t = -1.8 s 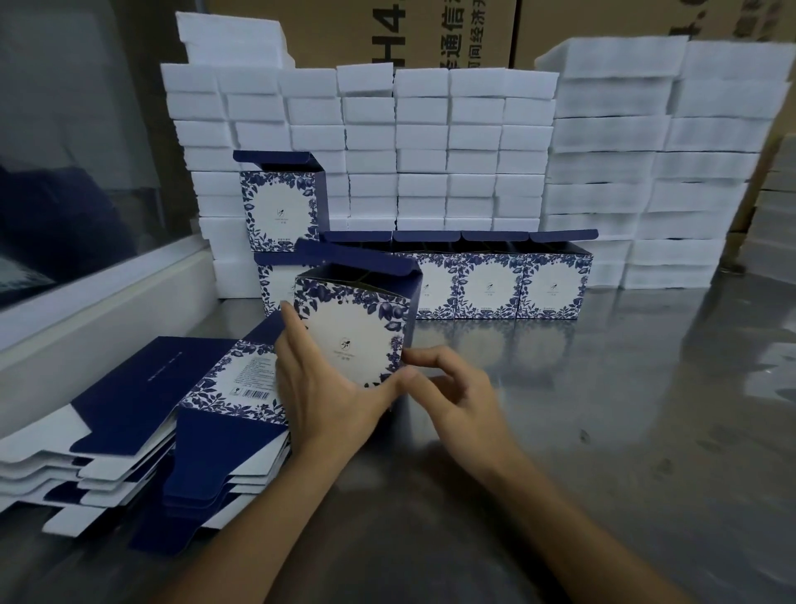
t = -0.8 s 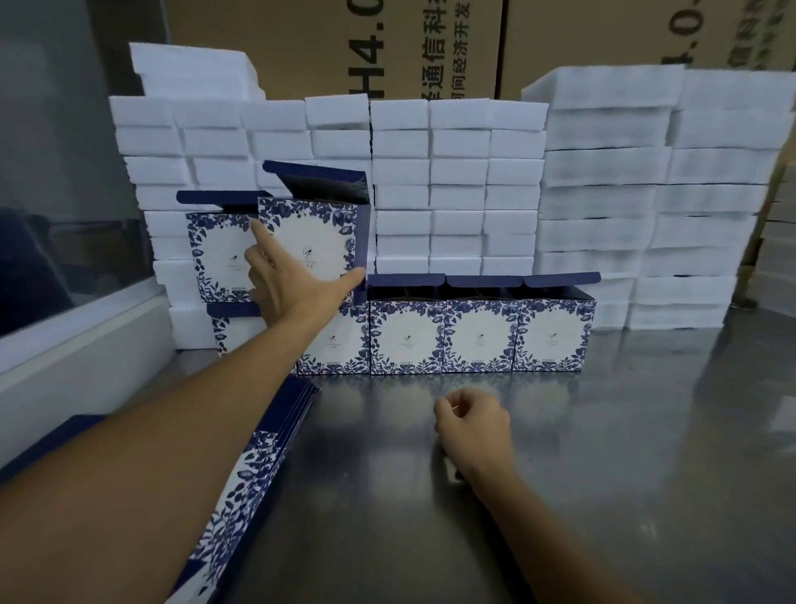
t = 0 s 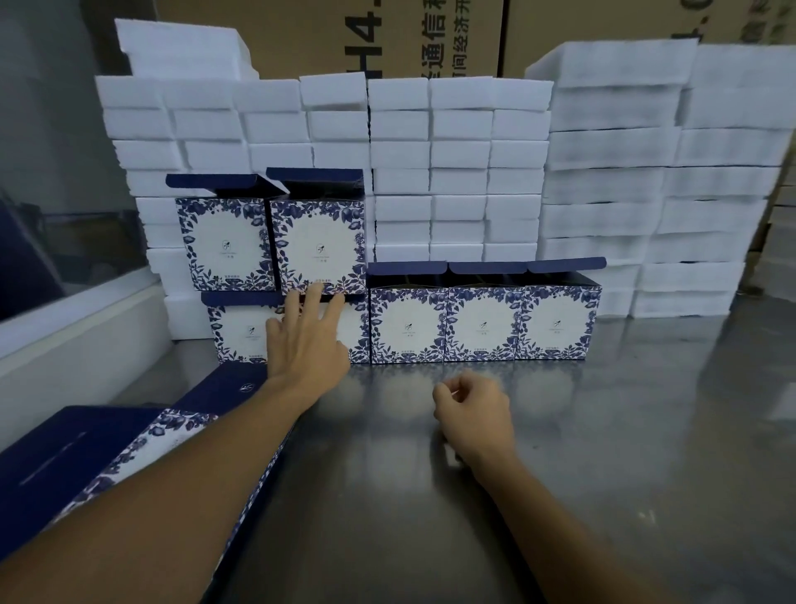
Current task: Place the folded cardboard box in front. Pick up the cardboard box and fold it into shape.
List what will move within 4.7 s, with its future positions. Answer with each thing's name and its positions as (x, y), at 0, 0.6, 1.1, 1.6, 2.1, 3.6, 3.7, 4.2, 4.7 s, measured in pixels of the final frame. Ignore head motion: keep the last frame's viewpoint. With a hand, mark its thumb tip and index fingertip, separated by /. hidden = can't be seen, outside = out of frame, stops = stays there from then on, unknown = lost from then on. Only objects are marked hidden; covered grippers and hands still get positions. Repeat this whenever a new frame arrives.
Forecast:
navy and white floral cardboard box: (124, 461) (124, 461) (111, 489) (101, 498) (182, 428) (384, 430) (359, 429) (385, 449) (371, 431)
left hand: (334, 338)/(336, 290) (331, 384)/(321, 358) (264, 477)/(210, 431) (218, 470)/(213, 470) (304, 480)/(335, 438) (309, 437)/(347, 451) (317, 455)/(315, 507) (303, 415)/(371, 413) (321, 440)/(334, 457)
right hand: (443, 388)/(440, 403) (454, 399)/(451, 420) (473, 444)/(466, 464) (466, 454)/(462, 482) (404, 440)/(372, 457) (501, 401)/(462, 367) (425, 436)/(426, 378) (391, 478)/(448, 367) (372, 497)/(439, 380)

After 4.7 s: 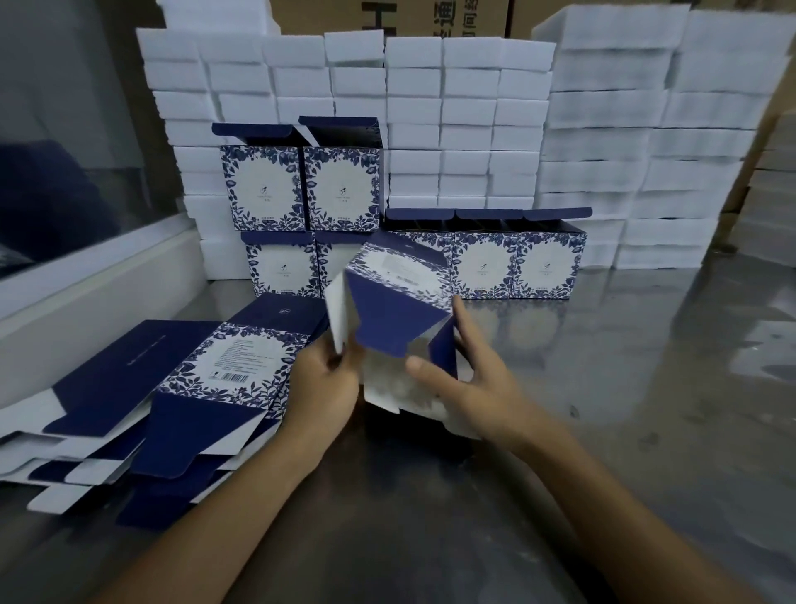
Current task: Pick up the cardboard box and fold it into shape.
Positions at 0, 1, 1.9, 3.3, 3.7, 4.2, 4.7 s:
left hand: (361, 330)/(372, 341) (341, 317)/(348, 337) (388, 357)/(394, 360) (377, 356)/(362, 374) (380, 339)/(370, 300) (386, 327)/(378, 315) (381, 323)/(374, 318)
right hand: (406, 355)/(451, 289) (450, 338)/(443, 333) (406, 364)/(419, 402) (472, 325)/(485, 310) (464, 322)/(444, 291) (447, 329)/(449, 326) (438, 350)/(452, 367)

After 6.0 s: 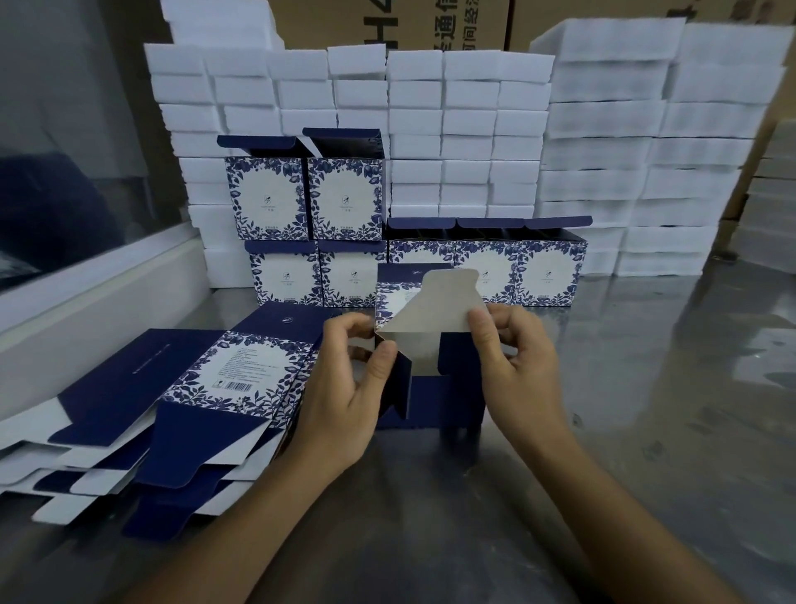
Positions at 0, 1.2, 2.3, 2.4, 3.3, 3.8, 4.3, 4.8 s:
navy and white floral cardboard box: (428, 349) (428, 348) (413, 343) (413, 342) (416, 341) (411, 340) (412, 348) (421, 314)
left hand: (387, 343)/(379, 324) (401, 392)/(366, 417) (386, 342)/(389, 320) (386, 342)/(391, 321) (397, 356)/(385, 316) (403, 383)/(359, 302) (399, 372)/(352, 319) (359, 346)/(365, 348)
right hand: (480, 311)/(471, 330) (478, 310)/(478, 337) (419, 341)/(415, 331) (410, 340)/(405, 331) (457, 334)/(456, 319) (435, 375)/(456, 310) (431, 366)/(463, 325) (462, 360)/(469, 347)

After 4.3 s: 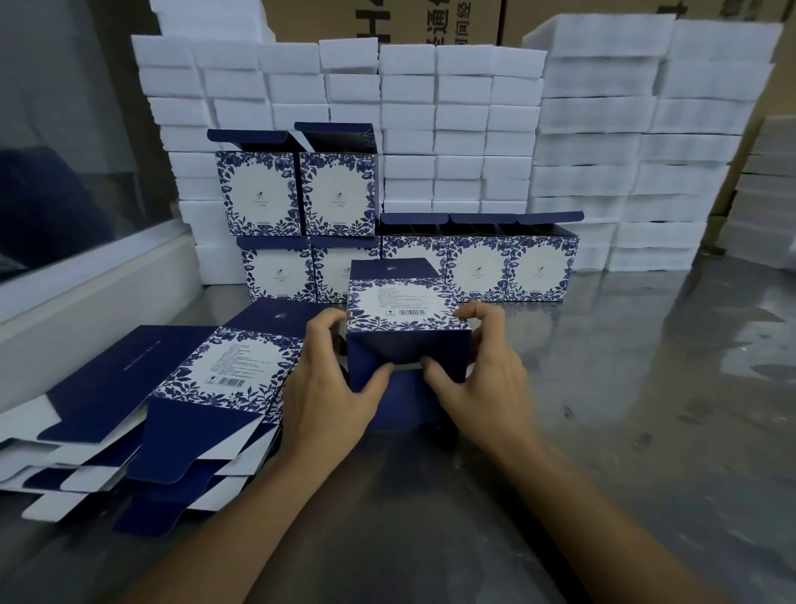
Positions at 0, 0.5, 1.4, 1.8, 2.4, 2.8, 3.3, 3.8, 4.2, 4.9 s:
navy and white floral cardboard box: (405, 342) (414, 309) (421, 333) (424, 338) (420, 332) (411, 327) (418, 313) (398, 311) (412, 326) (416, 342)
left hand: (392, 366)/(345, 314) (352, 341)/(358, 343) (404, 372)/(375, 339) (432, 403)/(373, 336) (423, 410)/(381, 330) (420, 399)/(371, 330) (429, 371)/(363, 311) (336, 321)/(364, 317) (355, 321)/(360, 312) (355, 336)/(346, 397)
right hand: (424, 361)/(456, 319) (455, 354)/(461, 341) (474, 313)/(438, 319) (491, 299)/(455, 324) (474, 324)/(481, 368) (441, 329)/(452, 387) (456, 320)/(455, 328) (466, 309)/(464, 296) (482, 303)/(469, 296) (460, 310)/(469, 293)

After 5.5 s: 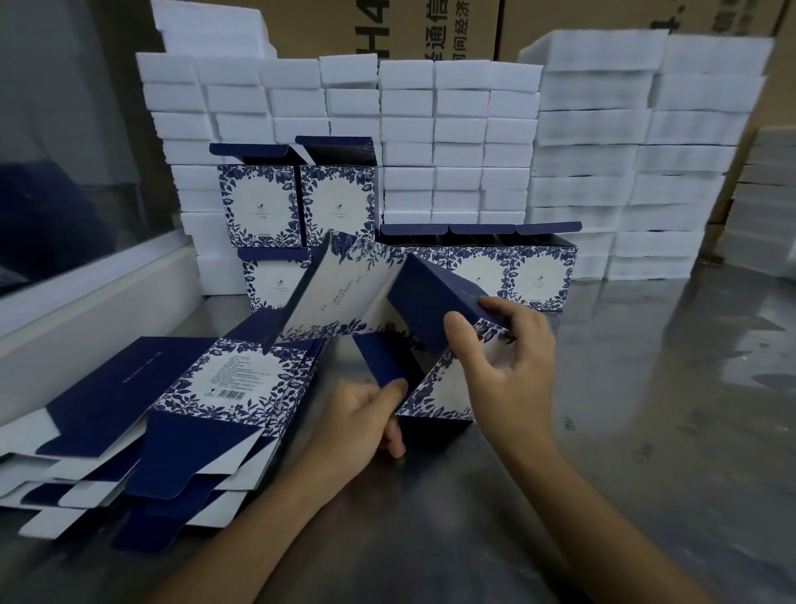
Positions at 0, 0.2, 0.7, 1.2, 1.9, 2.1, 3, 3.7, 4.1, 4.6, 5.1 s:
navy and white floral cardboard box: (429, 349) (429, 348) (430, 354) (427, 356) (422, 367) (424, 374) (411, 371) (409, 371) (412, 368) (402, 358) (401, 365)
left hand: (402, 376)/(396, 436) (398, 363)/(401, 412) (368, 343)/(381, 334) (364, 350)/(381, 334) (347, 338)/(369, 348) (346, 334)/(364, 332) (370, 344)/(373, 318) (369, 340)/(375, 319) (366, 340)/(368, 316) (351, 352)/(346, 310) (342, 345)/(363, 339)
right hand: (456, 319)/(475, 300) (462, 317)/(481, 300) (503, 299)/(487, 312) (487, 305)/(449, 310) (479, 313)/(449, 328) (508, 304)/(453, 303) (441, 333)/(437, 317) (412, 341)/(412, 326) (440, 338)/(442, 319) (460, 335)/(474, 306) (468, 339)/(450, 353)

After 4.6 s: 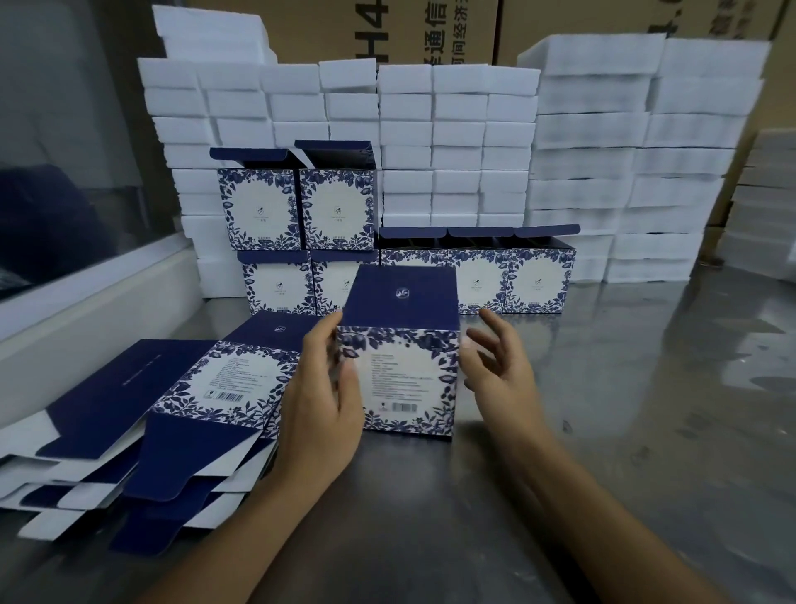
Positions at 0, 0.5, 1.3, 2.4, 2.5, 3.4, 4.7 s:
navy and white floral cardboard box: (399, 361) (398, 367) (402, 374) (414, 370) (412, 369) (411, 368) (437, 194)
left hand: (348, 355)/(343, 314) (339, 348)/(361, 342) (376, 358)/(334, 300) (375, 349)/(382, 326) (376, 347)/(383, 327) (366, 348)/(373, 317) (392, 378)/(383, 370)
right hand: (457, 338)/(471, 309) (466, 342)/(448, 356) (478, 343)/(462, 325) (406, 341)/(397, 340) (405, 339)/(396, 339) (460, 336)/(454, 322) (392, 216)/(474, 150)

